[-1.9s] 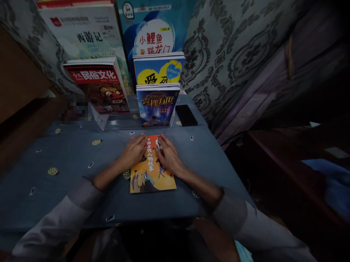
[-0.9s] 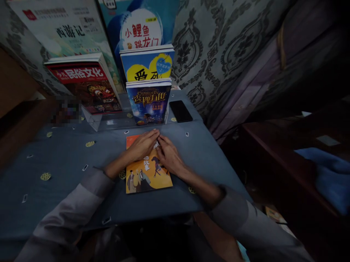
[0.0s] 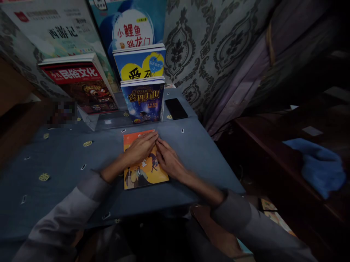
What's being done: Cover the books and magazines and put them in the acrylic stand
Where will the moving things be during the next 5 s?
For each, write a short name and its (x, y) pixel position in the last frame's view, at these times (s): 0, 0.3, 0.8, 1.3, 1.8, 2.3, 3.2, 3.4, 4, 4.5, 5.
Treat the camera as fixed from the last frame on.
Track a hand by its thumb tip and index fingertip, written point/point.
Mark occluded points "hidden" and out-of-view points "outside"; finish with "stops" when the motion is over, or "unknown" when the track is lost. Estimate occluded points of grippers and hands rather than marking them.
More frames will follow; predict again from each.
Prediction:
orange illustrated book: (145, 159) (144, 159) (143, 158) (142, 159) (142, 157) (140, 143) (139, 145) (138, 144) (137, 146) stops
left hand: (153, 143)/(160, 136) (153, 142)/(159, 135) (153, 151)/(162, 142) (154, 158)/(162, 149) (153, 162)/(164, 154) (151, 148)/(159, 139) (155, 165)/(162, 155) (155, 169)/(162, 159) (152, 175)/(161, 164) (138, 183)/(148, 169) (125, 190)/(133, 175)
right hand: (157, 152)/(151, 139) (156, 152)/(152, 140) (158, 159)/(153, 147) (159, 168)/(154, 154) (157, 180)/(154, 159) (153, 163)/(150, 146) (156, 179)/(153, 159) (158, 181)/(155, 163) (161, 176)/(151, 165) (159, 176)/(150, 168) (140, 184)/(133, 173)

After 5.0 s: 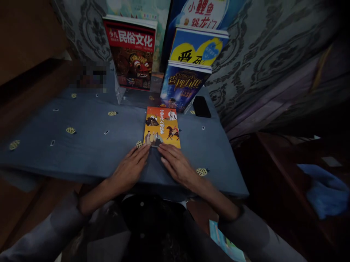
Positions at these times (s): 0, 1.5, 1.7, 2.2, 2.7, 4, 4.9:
orange illustrated book: (162, 126) (161, 127) (162, 128) (170, 123) (166, 139) (164, 140) (163, 141)
left hand: (142, 162)/(152, 152) (150, 122)/(147, 113) (150, 119)/(147, 113) (164, 116)/(164, 109) (147, 138)/(158, 132) (148, 143)/(149, 128) (154, 132)/(155, 122)
right hand: (161, 159)/(154, 150) (168, 131)/(167, 121) (168, 131)/(169, 122) (183, 122)/(177, 118) (180, 146)/(170, 140) (168, 135)/(168, 126) (166, 129)/(169, 119)

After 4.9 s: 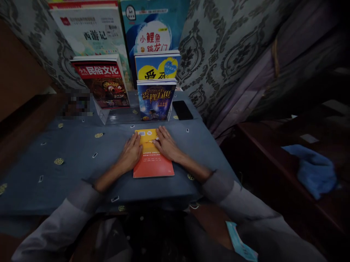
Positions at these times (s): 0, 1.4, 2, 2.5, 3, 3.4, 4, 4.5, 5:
orange illustrated book: (152, 152) (161, 150) (155, 127) (156, 126) (159, 131) (157, 131) (156, 136) stops
left hand: (141, 145)/(141, 135) (133, 145)/(141, 140) (133, 107)/(146, 113) (144, 121)/(141, 116) (146, 121)/(145, 118) (151, 124)/(143, 116) (151, 126)/(146, 119) (149, 124)/(144, 118) (137, 120)/(146, 124)
right hand: (152, 140)/(154, 129) (179, 151)/(169, 144) (171, 111)/(162, 109) (164, 125)/(159, 123) (171, 122)/(156, 125) (178, 119)/(154, 121) unknown

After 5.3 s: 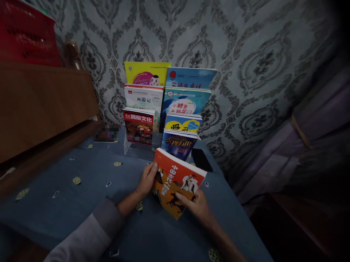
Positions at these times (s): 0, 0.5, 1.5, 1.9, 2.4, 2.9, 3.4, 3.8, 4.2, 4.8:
orange illustrated book: (176, 182) (169, 182) (147, 171) (140, 117) (139, 131) (138, 135) (139, 140) stops
left hand: (158, 162)/(165, 169) (146, 163)/(157, 169) (135, 167)/(138, 164) (127, 122)/(125, 111) (131, 133)/(128, 126) (131, 137)/(128, 130) (129, 135)/(128, 131) (128, 133)/(129, 129) (128, 133)/(128, 129) (126, 130)/(126, 125)
right hand: (174, 192)/(171, 186) (174, 198)/(172, 191) (160, 177)/(157, 169) (151, 132)/(152, 126) (150, 140)/(148, 132) (148, 142)/(146, 136) (151, 144)/(150, 137) (152, 145)/(151, 136) stops

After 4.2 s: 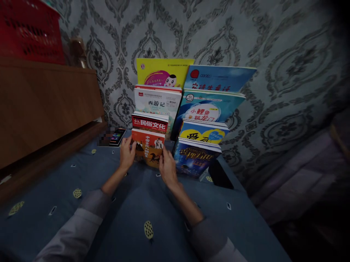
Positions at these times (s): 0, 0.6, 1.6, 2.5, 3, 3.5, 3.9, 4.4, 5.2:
black glossy book: (112, 136) (112, 136) (112, 136) (113, 136) (111, 142) (108, 147) (106, 152) (106, 155) (106, 175)
left hand: (135, 140)/(135, 135) (133, 137)/(133, 130) (135, 127)/(133, 116) (111, 135)/(113, 132) unknown
right hand: (161, 156)/(160, 143) (160, 155)/(162, 142) (160, 149)/(165, 133) (161, 162)/(171, 145) (163, 197)/(161, 178) (161, 198)/(158, 183) (160, 197)/(157, 185) (160, 197)/(156, 188) (160, 196)/(156, 188)

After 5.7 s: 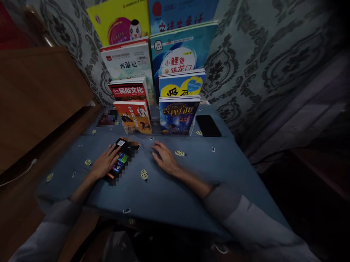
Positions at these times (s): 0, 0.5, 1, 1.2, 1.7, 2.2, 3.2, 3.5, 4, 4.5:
black glossy book: (120, 160) (144, 160) (169, 167) (183, 169) (190, 173) stops
left hand: (118, 156)/(120, 147) (144, 158)/(147, 148) (172, 162)/(167, 149) (182, 164)/(174, 156) (180, 162)/(176, 155) (179, 158)/(177, 152) (180, 156)/(181, 149) (186, 156)/(187, 149) (198, 156)/(202, 150) (200, 155)/(206, 150)
right hand: (153, 153)/(149, 148) (161, 158)/(156, 151) (186, 158)/(179, 151) (193, 155)/(185, 148) (196, 154)/(190, 148) (198, 154)/(191, 147) (206, 147)/(201, 139) (208, 144)/(203, 138) (210, 143)/(204, 138) (209, 145)/(202, 141)

